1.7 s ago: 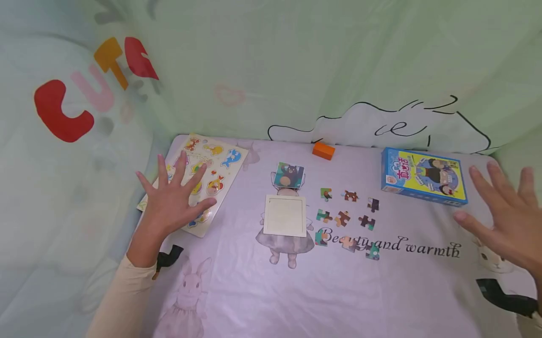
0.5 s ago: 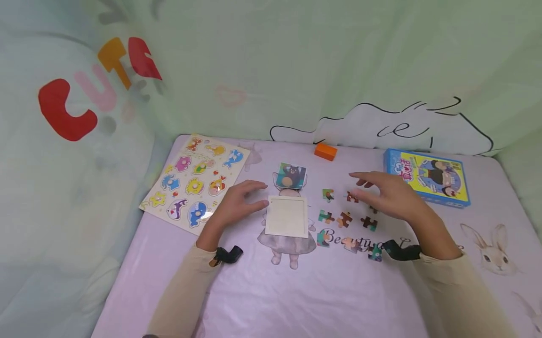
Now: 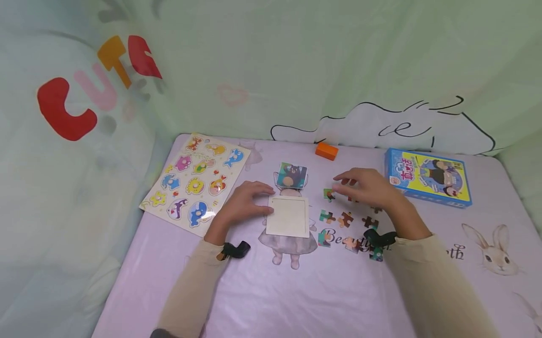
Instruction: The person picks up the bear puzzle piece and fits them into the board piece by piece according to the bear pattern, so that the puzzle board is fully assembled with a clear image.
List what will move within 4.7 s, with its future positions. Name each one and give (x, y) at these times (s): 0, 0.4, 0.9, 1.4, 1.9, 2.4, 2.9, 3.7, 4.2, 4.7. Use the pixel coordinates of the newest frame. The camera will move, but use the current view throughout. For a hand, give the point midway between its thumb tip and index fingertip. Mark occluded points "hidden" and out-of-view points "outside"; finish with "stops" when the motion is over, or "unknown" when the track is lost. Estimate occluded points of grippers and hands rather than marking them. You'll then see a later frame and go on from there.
green corner puzzle piece: (329, 194) (329, 194) (329, 194) (328, 193) (317, 194) (301, 196) (289, 198) (279, 202) stops
right hand: (346, 185) (342, 189) (341, 194) (342, 192) (331, 191) (316, 193) (305, 195) (295, 198) stops

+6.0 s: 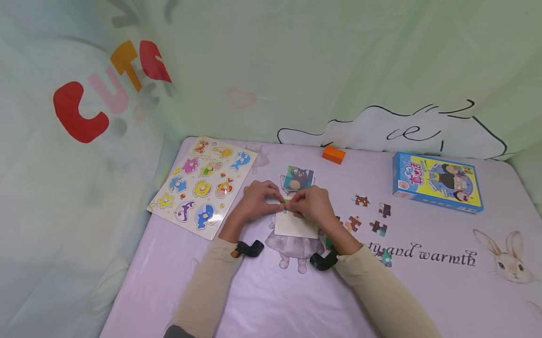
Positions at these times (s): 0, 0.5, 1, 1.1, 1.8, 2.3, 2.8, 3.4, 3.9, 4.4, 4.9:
brown edge puzzle piece: (362, 201) (362, 201) (362, 201) (362, 201) (362, 201) (361, 200) (361, 201) (360, 201) (357, 201) (344, 201) (329, 202)
right hand: (301, 206) (302, 206) (319, 203) (327, 201) (365, 193) (372, 198) (372, 200) (373, 200) (371, 201) (360, 202) (344, 200)

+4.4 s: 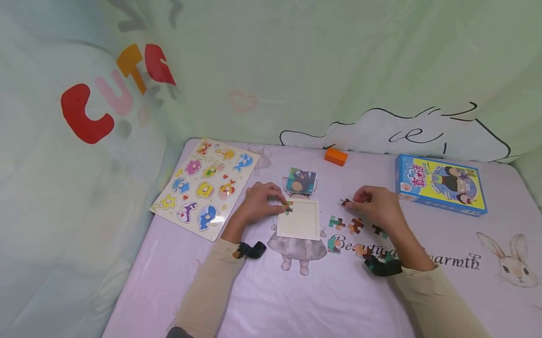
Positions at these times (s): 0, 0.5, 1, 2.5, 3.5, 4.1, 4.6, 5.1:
brown edge puzzle piece: (346, 203) (331, 203) (319, 204) (299, 207) stops
right hand: (362, 204) (347, 202) (334, 200) (315, 203) (317, 206) stops

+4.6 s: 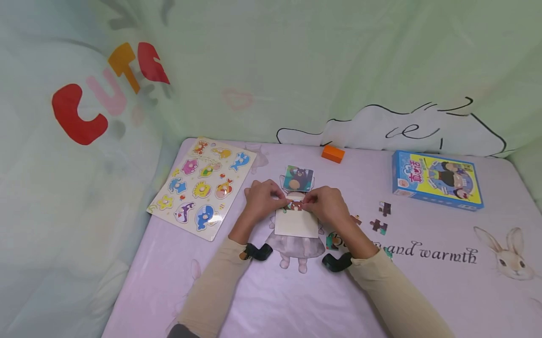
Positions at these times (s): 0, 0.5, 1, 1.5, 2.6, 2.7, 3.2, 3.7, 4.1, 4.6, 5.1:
right hand: (316, 206) (316, 205) (316, 206) (325, 202) (369, 199) (373, 198) (389, 200) (397, 205) stops

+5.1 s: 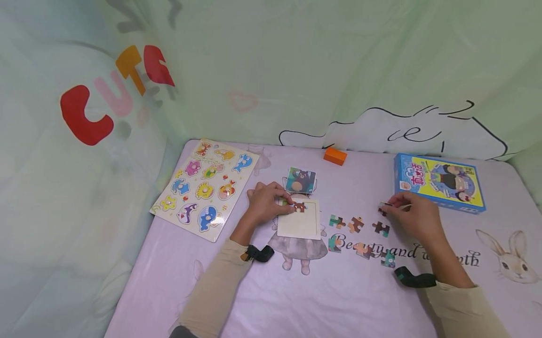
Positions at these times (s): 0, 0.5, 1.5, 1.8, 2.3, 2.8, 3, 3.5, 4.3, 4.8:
dark corner puzzle piece: (384, 208) (371, 208) (331, 203) (325, 205) (315, 206) (309, 207) stops
left hand: (305, 206) (305, 206) (305, 205) (304, 206) (305, 206) (305, 206) (305, 206) (305, 206) (315, 207) (318, 206)
right hand: (397, 206) (383, 203) (347, 200) (341, 201) (331, 201) (325, 202) stops

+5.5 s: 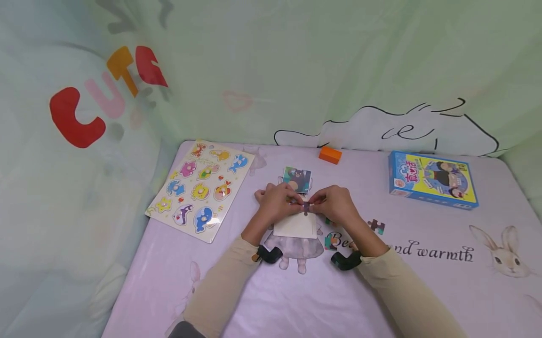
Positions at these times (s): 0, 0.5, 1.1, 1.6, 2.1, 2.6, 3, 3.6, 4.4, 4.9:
teal edge puzzle piece: (331, 221) (331, 221) (331, 221) (331, 221) (331, 221) (333, 220) (333, 220) (332, 220) (319, 217) (301, 216)
left hand: (316, 205) (315, 205) (309, 206) (298, 204) stops
right hand: (321, 206) (322, 206) (322, 206) (322, 206) (333, 207) (347, 216) (346, 220) (347, 219) (336, 214) (318, 212)

